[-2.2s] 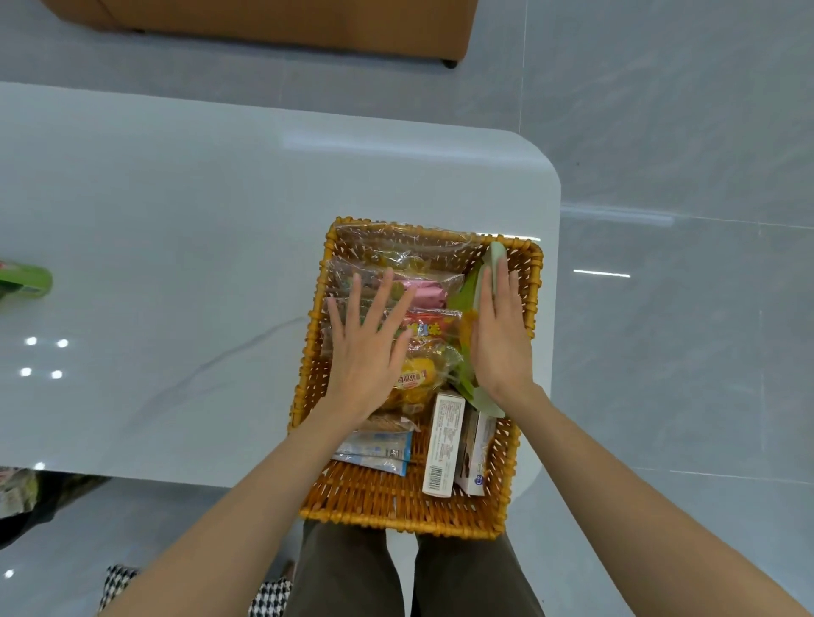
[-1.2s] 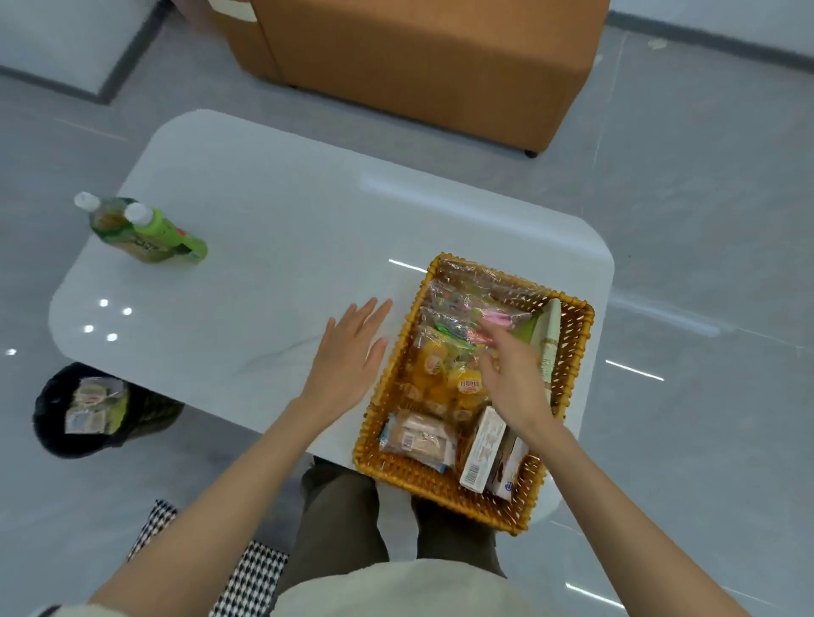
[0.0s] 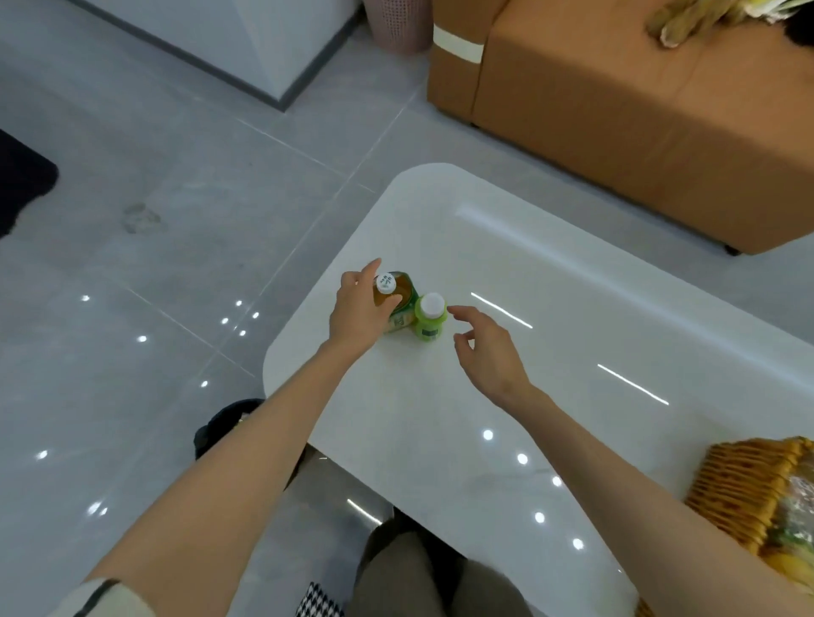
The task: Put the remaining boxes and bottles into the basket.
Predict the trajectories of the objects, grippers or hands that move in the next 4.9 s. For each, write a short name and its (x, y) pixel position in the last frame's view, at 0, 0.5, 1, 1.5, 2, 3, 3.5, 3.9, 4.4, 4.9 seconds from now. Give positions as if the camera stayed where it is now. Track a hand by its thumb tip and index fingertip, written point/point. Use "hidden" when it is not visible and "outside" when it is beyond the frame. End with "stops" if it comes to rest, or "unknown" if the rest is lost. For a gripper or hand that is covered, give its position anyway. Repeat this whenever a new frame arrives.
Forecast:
small green bottle with white cap: (430, 317) (424, 318) (502, 366) outside outside outside outside outside outside outside
large tea bottle with green label: (397, 299) (396, 304) (378, 298) stops
left hand: (397, 294)/(376, 258) (391, 292)/(385, 275) (436, 332)/(433, 295) (745, 546)/(767, 507) outside outside/(746, 616) outside outside outside outside
right hand: (460, 332)/(450, 306) (422, 314)/(422, 292) (518, 368)/(529, 346) outside outside outside outside outside outside outside

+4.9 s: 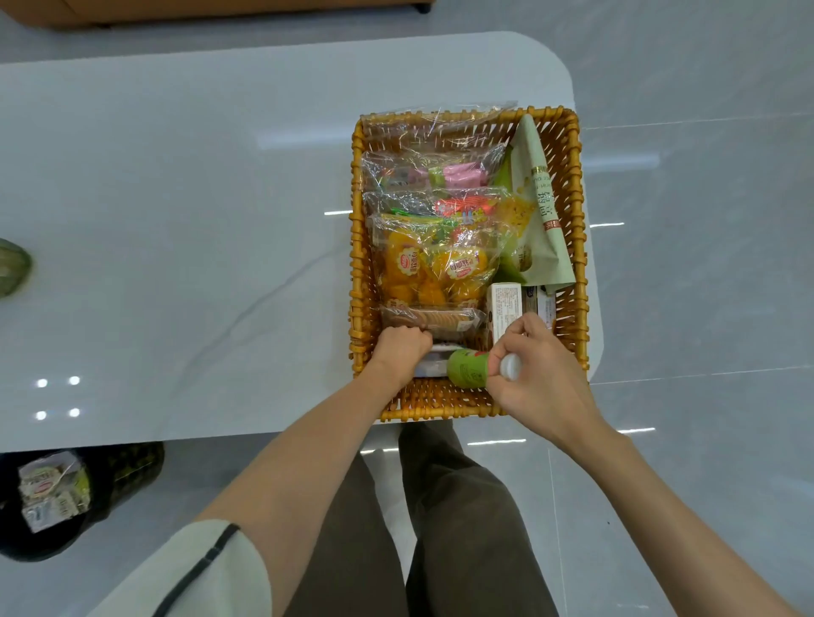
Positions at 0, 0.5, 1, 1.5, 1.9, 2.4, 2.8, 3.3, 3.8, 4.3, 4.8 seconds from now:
small green bottle with white cap: (477, 369) (490, 365) (472, 371) (490, 368) (501, 370) (499, 370) (491, 364) (468, 366) (473, 354) stops
left hand: (412, 348)/(422, 333) (416, 361)/(431, 337) (420, 348)/(423, 335) (430, 378)/(429, 349) (412, 367)/(438, 341) (436, 366)/(434, 354) (441, 365)/(428, 352) (432, 357)/(429, 343) (419, 359)/(425, 346) (419, 357)/(423, 347) (423, 354)/(433, 341)
right hand: (486, 367)/(492, 362) (512, 348)/(520, 349) (489, 361)/(490, 360) (508, 350)/(509, 351) (530, 353)/(530, 350) (525, 353)/(526, 351) (510, 347)/(516, 347) (462, 378)/(452, 352) (463, 363)/(463, 316) (489, 352)/(520, 310) (463, 359)/(472, 311)

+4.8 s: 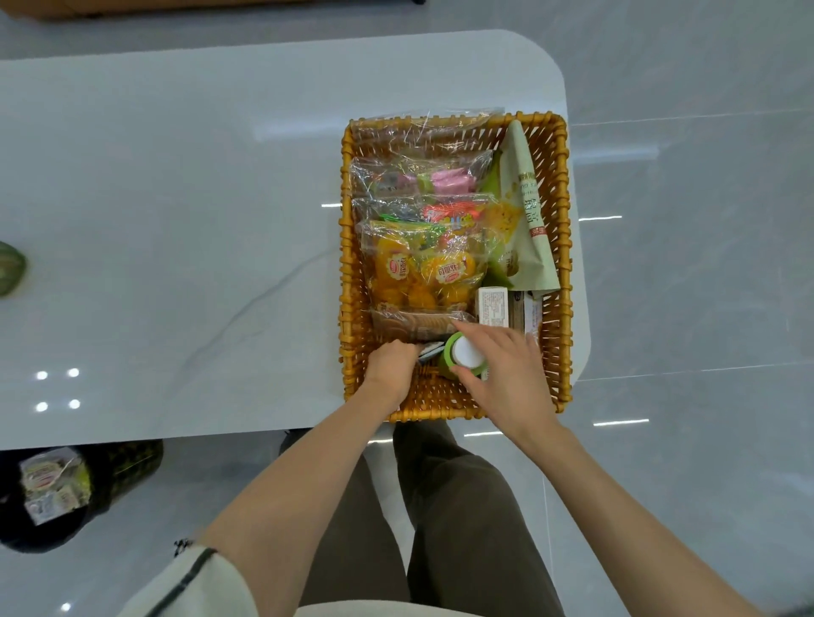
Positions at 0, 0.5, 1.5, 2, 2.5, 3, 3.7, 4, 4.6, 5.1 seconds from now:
small green bottle with white cap: (463, 354) (488, 315) stops
large tea bottle with green label: (10, 268) (10, 268) (10, 268) (10, 268) (10, 268) (27, 265) (3, 254) outside (99, 146) (381, 156)
wicker basket: (455, 267) (457, 272) (482, 233) (502, 210) stops
blue and white flat packets: (430, 351) (435, 321) stops
left hand: (414, 357)/(423, 343) (363, 317)/(362, 283) (384, 262)/(369, 229) (122, 318)/(110, 277) outside outside outside outside outside (254, 275)/outside
right hand: (449, 364)/(459, 318) (539, 322)/(560, 293) (577, 226)/(576, 202) (316, 208)/(299, 180) outside outside outside outside unknown

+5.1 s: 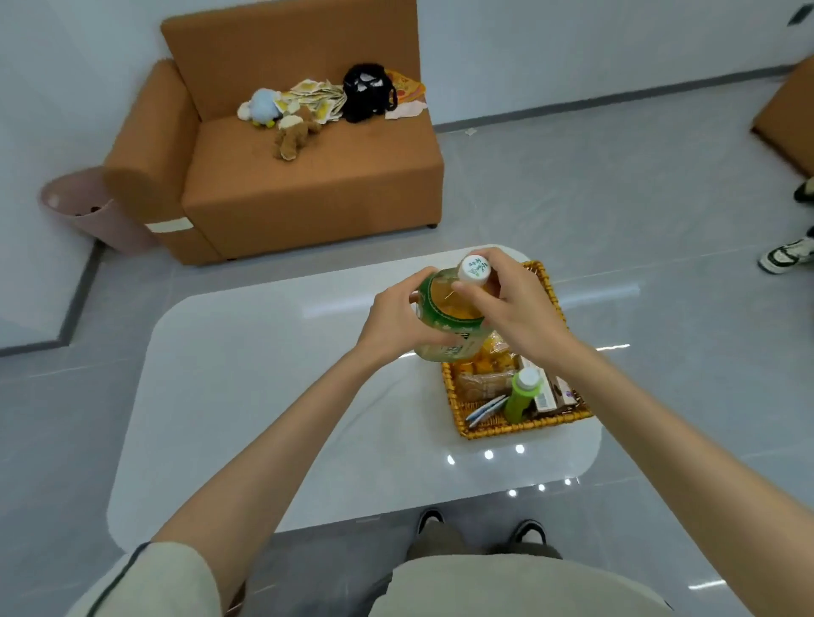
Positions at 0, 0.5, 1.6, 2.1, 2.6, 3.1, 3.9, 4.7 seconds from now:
large tea bottle with green label: (453, 313) (624, 306) (599, 155) (535, 164) (512, 221) (499, 250) (512, 227) (517, 233)
wicker basket: (511, 356) (511, 356) (511, 356) (511, 356) (511, 356) (511, 356) (511, 356) (470, 376)
left hand: (462, 334)/(449, 281) (671, 325)/(637, 267) (645, 138)/(610, 120) (568, 140)/(528, 136) (531, 209)/(510, 214) (517, 239)/(499, 248) (542, 233)/(529, 243) (578, 342)/(559, 344)
right hand: (452, 278)/(457, 269) (683, 270)/(683, 258) (640, 102)/(630, 97) (558, 114)/(546, 114) (522, 188)/(510, 193) (508, 226)/(501, 230) (525, 203)/(512, 210) (545, 274)/(537, 292)

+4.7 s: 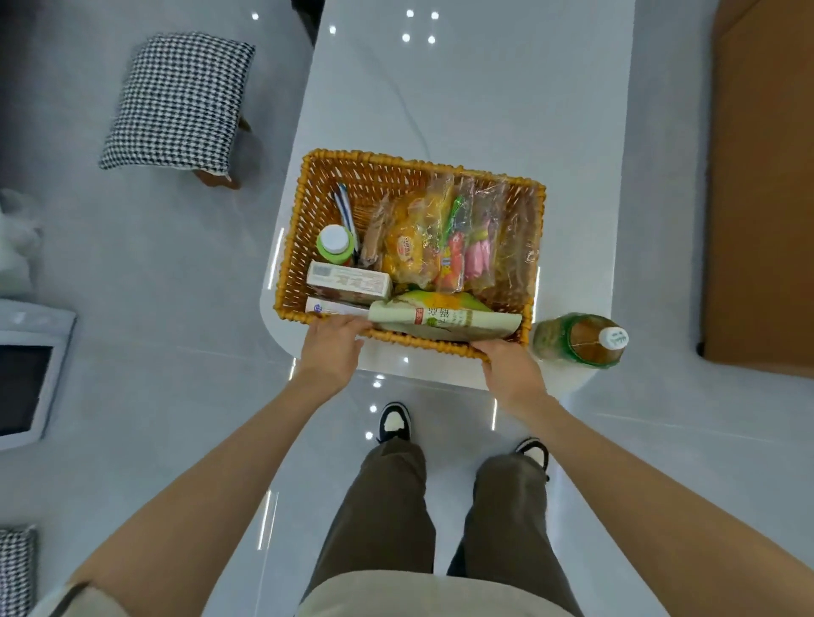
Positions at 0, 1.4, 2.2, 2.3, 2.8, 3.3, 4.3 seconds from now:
left hand: (360, 339)/(371, 317) (383, 344)/(373, 328) (426, 367)/(417, 336) (428, 366)/(418, 336) (427, 370)/(421, 336) (337, 341)/(357, 315) (196, 66)/(242, 65)
right hand: (488, 358)/(467, 337) (559, 361)/(547, 339) (617, 347)/(607, 330) (617, 345)/(608, 328) (620, 352)/(612, 333) (499, 354)/(512, 328) (320, 176)/(349, 169)

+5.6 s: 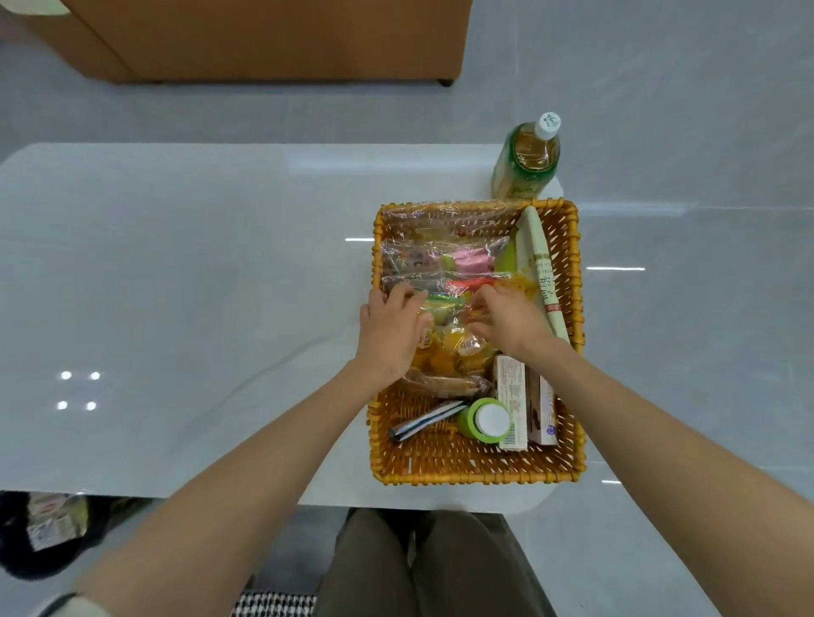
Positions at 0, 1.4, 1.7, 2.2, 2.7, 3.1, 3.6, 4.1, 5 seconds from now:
bag of red and green candy: (452, 290) (452, 290) (452, 290) (452, 290) (452, 290) (452, 290) (452, 290) (446, 306) (449, 298)
left hand: (424, 309)/(424, 286) (401, 252)/(404, 246) (416, 198)/(417, 194) (394, 210)/(400, 210) (398, 217)/(406, 209) (409, 224)/(408, 203) (403, 246)/(410, 243) (401, 290)/(403, 284) (403, 325)/(395, 328)
right hand: (465, 327)/(472, 304) (481, 241)/(474, 237) (487, 194)/(486, 193) (533, 217)/(511, 220) (490, 212)/(484, 208) (497, 212)/(490, 198) (494, 258)/(487, 248) (484, 301)/(485, 293) (483, 333)/(478, 335)

